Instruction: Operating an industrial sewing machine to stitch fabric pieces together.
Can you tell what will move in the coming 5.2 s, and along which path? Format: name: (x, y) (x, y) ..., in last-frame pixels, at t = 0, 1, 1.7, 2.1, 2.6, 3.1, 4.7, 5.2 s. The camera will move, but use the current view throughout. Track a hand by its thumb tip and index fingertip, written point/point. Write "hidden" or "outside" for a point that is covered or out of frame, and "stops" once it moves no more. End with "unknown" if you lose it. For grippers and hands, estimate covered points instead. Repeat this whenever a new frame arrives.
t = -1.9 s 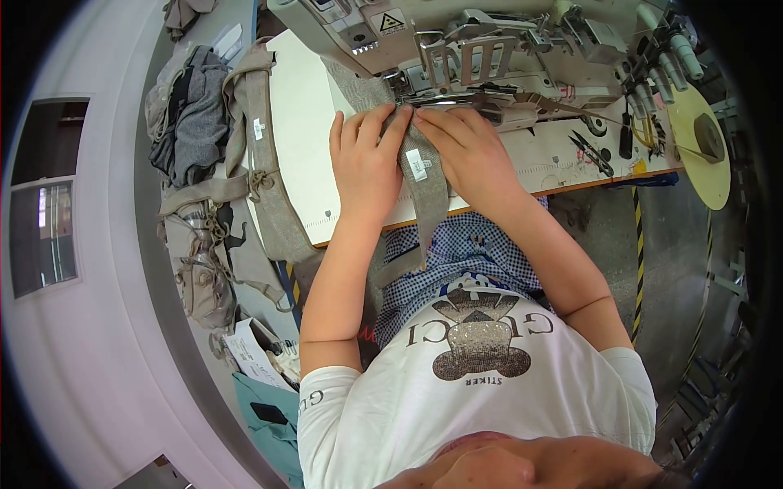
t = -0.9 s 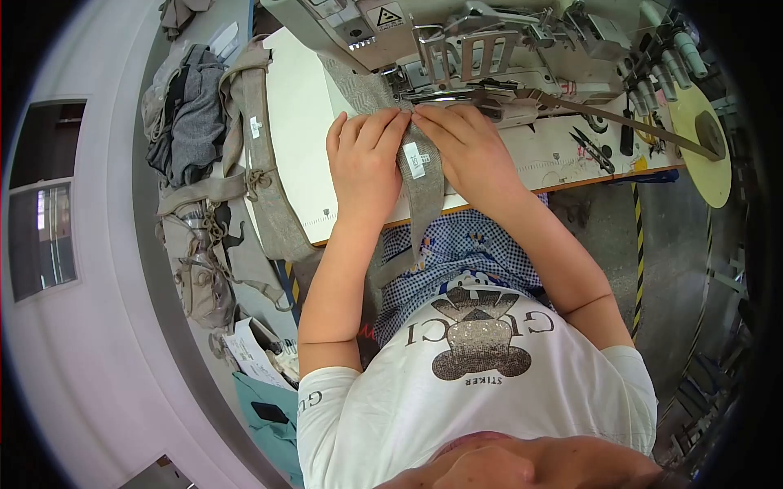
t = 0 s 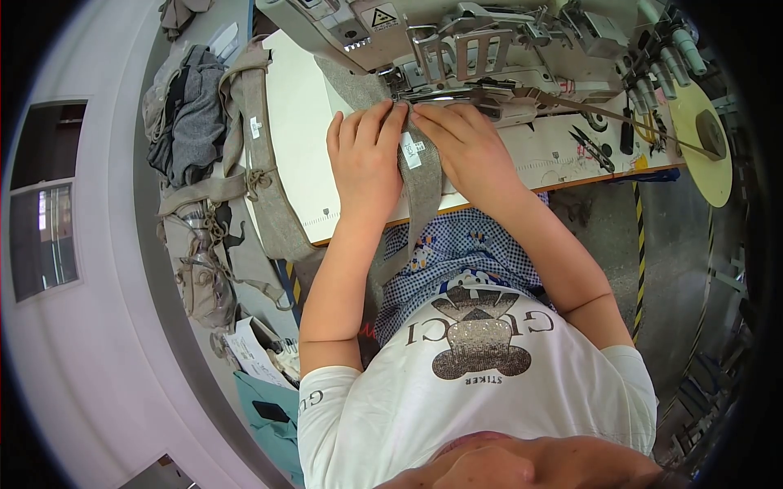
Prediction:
grey knit fabric strip with white label: (415, 149) (415, 149) (415, 146) (413, 145) (425, 133) (426, 118) (437, 104) (429, 104)
left hand: (389, 137)/(401, 105) (388, 144)/(404, 117) (387, 137)/(400, 108) (392, 136)/(397, 117) (406, 131)/(408, 114) (413, 133)/(415, 114) (393, 41)/(397, 34) (389, 42)/(400, 42)
right hand: (442, 146)/(416, 115) (444, 146)/(418, 115) (442, 147)/(417, 114) (442, 148)/(417, 114) (453, 144)/(424, 113) (467, 139)/(438, 108) unknown

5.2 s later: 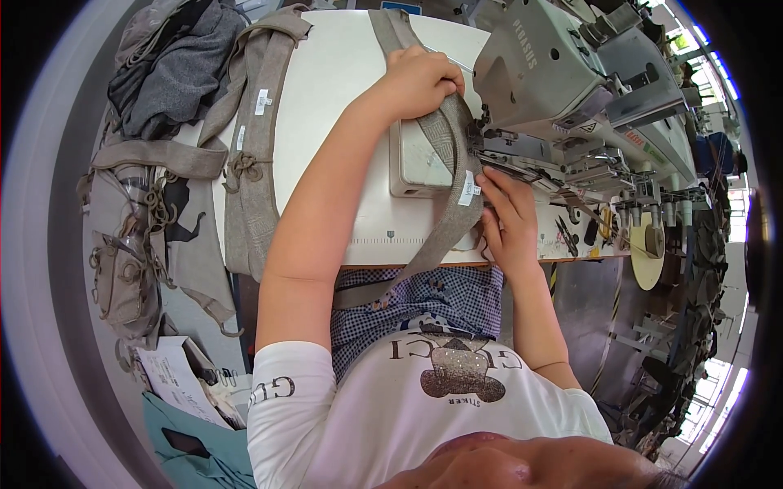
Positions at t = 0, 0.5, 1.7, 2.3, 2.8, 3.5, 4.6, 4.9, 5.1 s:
grey knit fabric strip with white label: (466, 161) (467, 164) (466, 164) (465, 163) (458, 165) (455, 190) (452, 188) (458, 190) (451, 195)
left hand: (452, 87)/(458, 91) (450, 91)/(452, 94) (453, 86)/(451, 84) (456, 101)/(451, 94) (426, 91)/(444, 80) (445, 271)/(452, 227) (420, 224)/(451, 203) (427, 179)/(451, 175) (424, 198)/(447, 191)

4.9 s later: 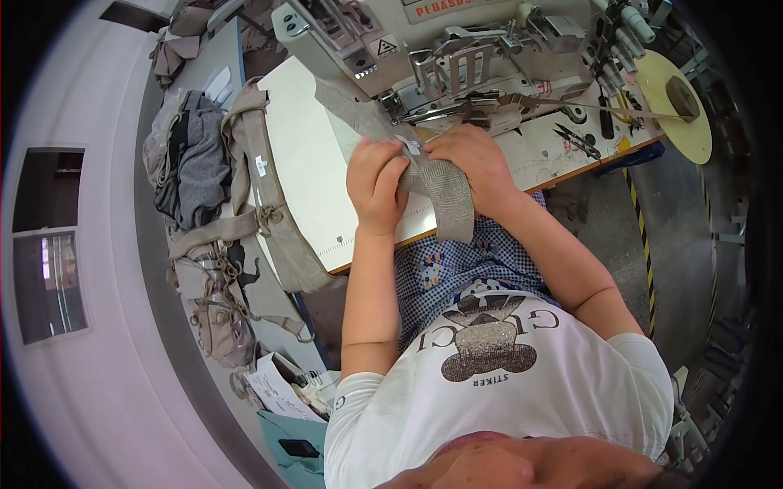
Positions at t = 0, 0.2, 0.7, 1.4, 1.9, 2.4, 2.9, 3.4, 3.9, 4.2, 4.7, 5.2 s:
left hand: (385, 161)/(390, 149) (398, 177)/(406, 162) (392, 178)/(397, 162) (394, 166)/(404, 145) (393, 168)/(405, 145) (391, 174)/(406, 146) (391, 171)/(407, 142) (389, 164)/(403, 135) (385, 167)/(402, 136) (385, 169)/(400, 143) stops
right hand: (435, 176)/(436, 154) (437, 180)/(434, 158) (433, 180)/(415, 151) (436, 176)/(416, 156) (441, 171)/(417, 141) (443, 170)/(418, 141) (445, 166)/(419, 139) stops

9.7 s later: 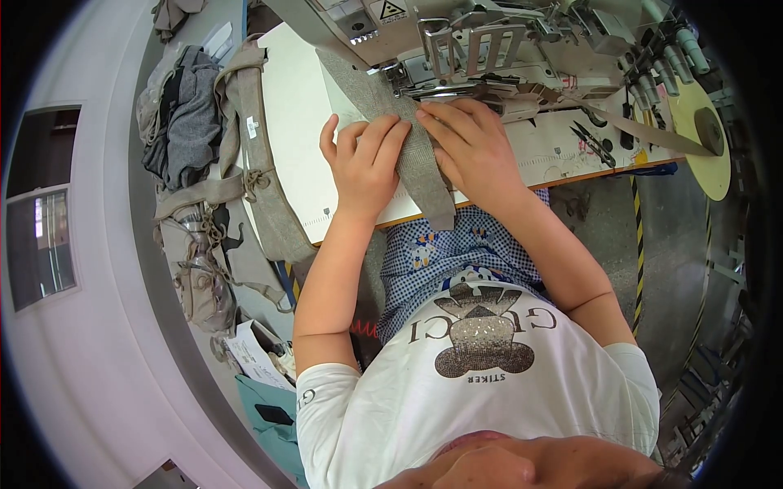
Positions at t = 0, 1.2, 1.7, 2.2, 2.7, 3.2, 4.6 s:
left hand: (391, 141)/(403, 118) (387, 133)/(404, 107) (403, 143)/(391, 118) (394, 150)/(410, 125) (389, 154)/(407, 128) (385, 160)/(406, 129) (380, 147)/(404, 115)
right hand: (444, 149)/(421, 113) (442, 147)/(420, 114) (459, 140)/(421, 116) (462, 135)/(424, 113) (446, 138)/(422, 116) (446, 142)/(421, 119) (442, 147)/(417, 116)

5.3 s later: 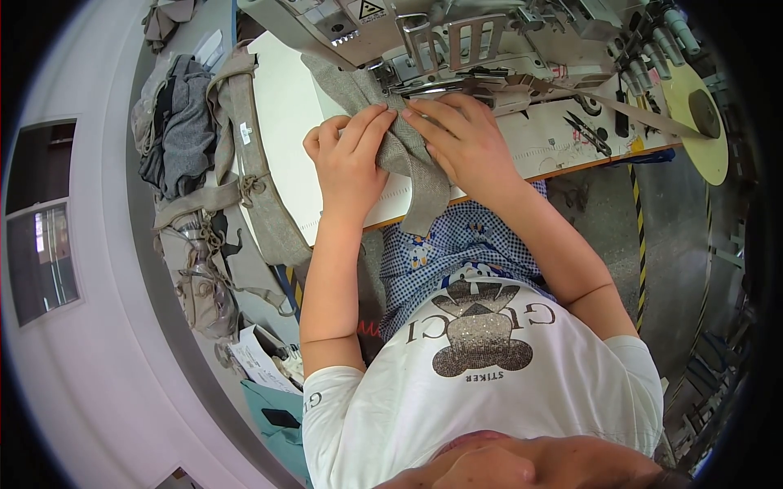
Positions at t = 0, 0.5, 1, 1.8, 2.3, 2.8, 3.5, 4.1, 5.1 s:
grey knit fabric strip with white label: (400, 130) (399, 128) (405, 134) (401, 129) (374, 134) (370, 134) (398, 140) (404, 136) (403, 136)
left hand: (372, 145)/(391, 113) (370, 147)/(388, 104) (371, 151)/(392, 121) (370, 145)/(389, 108) (381, 128)/(375, 102) (347, 131)/(364, 103) (367, 141)/(392, 119) (370, 145)/(395, 120) (372, 141)/(393, 111)

